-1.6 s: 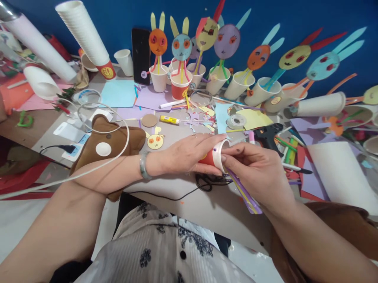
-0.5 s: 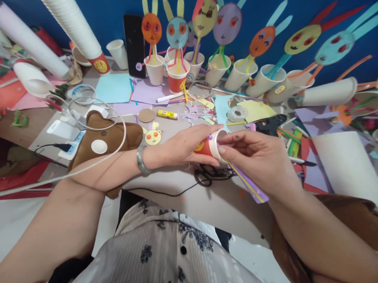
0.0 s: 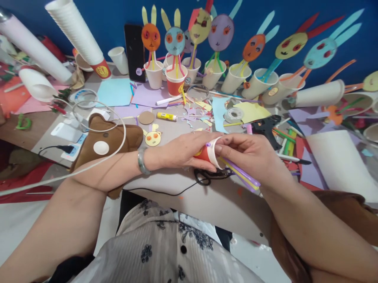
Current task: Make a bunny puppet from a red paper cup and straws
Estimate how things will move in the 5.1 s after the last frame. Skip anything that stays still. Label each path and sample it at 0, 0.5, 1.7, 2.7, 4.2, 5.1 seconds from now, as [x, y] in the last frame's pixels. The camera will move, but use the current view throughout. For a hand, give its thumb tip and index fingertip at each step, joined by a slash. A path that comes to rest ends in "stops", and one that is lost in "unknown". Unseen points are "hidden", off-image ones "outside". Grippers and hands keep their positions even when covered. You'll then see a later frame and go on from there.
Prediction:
red paper cup: [210, 153] hidden [212, 134] [197, 152] [195, 147] [193, 146]
bundle of purple and yellow straws: [242, 175] [232, 114] [226, 124] [212, 140] [206, 131] [202, 135]
right hand: [206, 146]/[215, 152] [219, 139]/[223, 128] [210, 141]/[230, 145] [200, 155]/[204, 153] [197, 154]/[199, 137] [215, 155]/[205, 151]

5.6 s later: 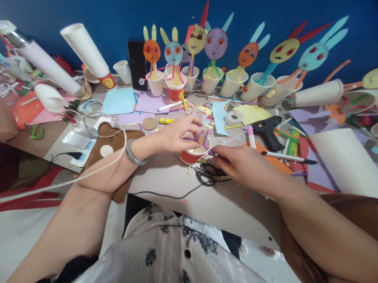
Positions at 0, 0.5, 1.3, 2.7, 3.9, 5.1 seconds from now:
red paper cup: [194, 149] [198, 157] [203, 158] [202, 154] [201, 156] [204, 154]
bundle of purple and yellow straws: [203, 138] [207, 145] [211, 148] [208, 146] [205, 143] [208, 145]
left hand: [198, 145]/[196, 144] [199, 149]/[199, 152] [203, 151]/[200, 155] [200, 148]/[200, 151] [201, 149]/[199, 152] [187, 155]/[186, 152]
right hand: [216, 157]/[214, 161] [202, 167]/[205, 157] [200, 168]/[200, 148] [199, 164]/[199, 144] [202, 144]/[204, 140] [208, 145]/[213, 141]

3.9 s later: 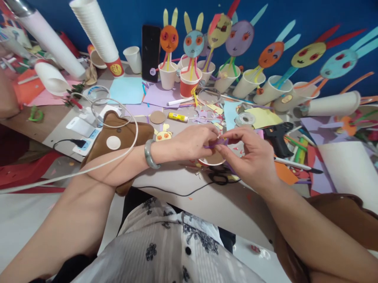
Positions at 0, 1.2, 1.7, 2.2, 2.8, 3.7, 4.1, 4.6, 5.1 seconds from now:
red paper cup: [211, 156] [216, 154] [217, 155] [216, 156] [218, 155] [215, 159] stops
bundle of purple and yellow straws: [218, 143] [223, 145] [222, 147] [222, 148] [222, 147] [224, 146] stops
left hand: [211, 149]/[209, 151] [201, 154]/[197, 150] [201, 154]/[201, 152] [206, 158]/[197, 154] [211, 157]/[201, 152] [230, 149]/[221, 147] [219, 142]/[219, 148] [224, 145]/[218, 147] [216, 143]/[217, 147]
right hand: [216, 143]/[217, 140] [221, 145]/[227, 142] [219, 147]/[229, 142] [220, 149]/[229, 144] [220, 147]/[228, 143] [217, 150]/[224, 147] [218, 149]/[224, 149] stops

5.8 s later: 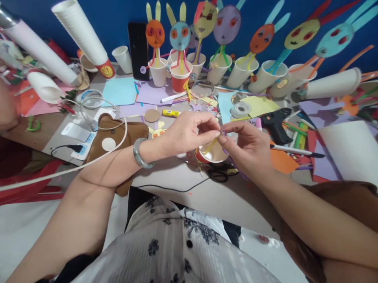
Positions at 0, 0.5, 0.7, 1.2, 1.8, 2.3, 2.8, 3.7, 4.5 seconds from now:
red paper cup: [211, 153] [213, 154] [212, 155] [212, 156] [214, 158] [214, 159] [214, 152] [203, 146] [203, 143]
bundle of purple and yellow straws: [217, 139] [221, 147] [220, 148] [219, 147] [221, 147] [221, 148] [218, 139] [214, 138] [210, 135]
left hand: [217, 133]/[216, 136] [218, 136]/[216, 137] [216, 137]/[214, 139] [221, 134]/[215, 136] [222, 138]/[216, 140] [221, 138]/[218, 139] [222, 127]/[213, 131] [227, 126]/[213, 131] [219, 126]/[209, 133]
right hand: [214, 136]/[219, 134] [211, 136]/[220, 137] [210, 137]/[219, 139] [213, 136]/[223, 138] [212, 138]/[222, 140] [213, 138]/[223, 141] [213, 135]/[222, 130] [212, 150]/[219, 138] [212, 141]/[219, 136]

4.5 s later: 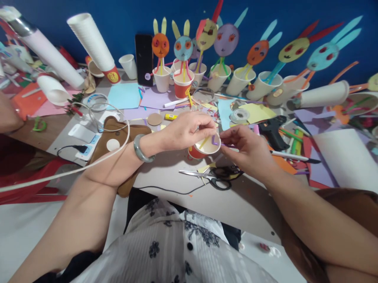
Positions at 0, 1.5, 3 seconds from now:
red paper cup: [204, 146] [201, 147] [202, 121]
bundle of purple and yellow straws: [211, 139] [207, 139] [207, 111]
left hand: [219, 131]/[210, 137] [213, 130]/[208, 136] [207, 104]/[198, 107]
right hand: [213, 145]/[219, 140] [214, 146]/[215, 150] [220, 151]/[221, 151]

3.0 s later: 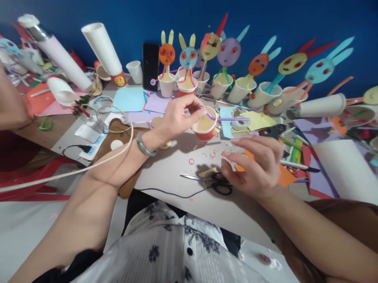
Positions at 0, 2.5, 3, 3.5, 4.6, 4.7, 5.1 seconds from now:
red paper cup: [204, 126] [222, 140] [225, 143] [230, 141] [238, 132] stops
bundle of purple and yellow straws: [210, 117] [227, 131] [229, 140] [239, 134] [230, 101] [229, 101] [228, 100]
right hand: [222, 156]/[223, 156] [206, 152]/[204, 144] [207, 150]/[213, 136] [210, 151]/[212, 136] [237, 135]/[219, 133] [237, 135]/[219, 133] [240, 131]/[221, 136]

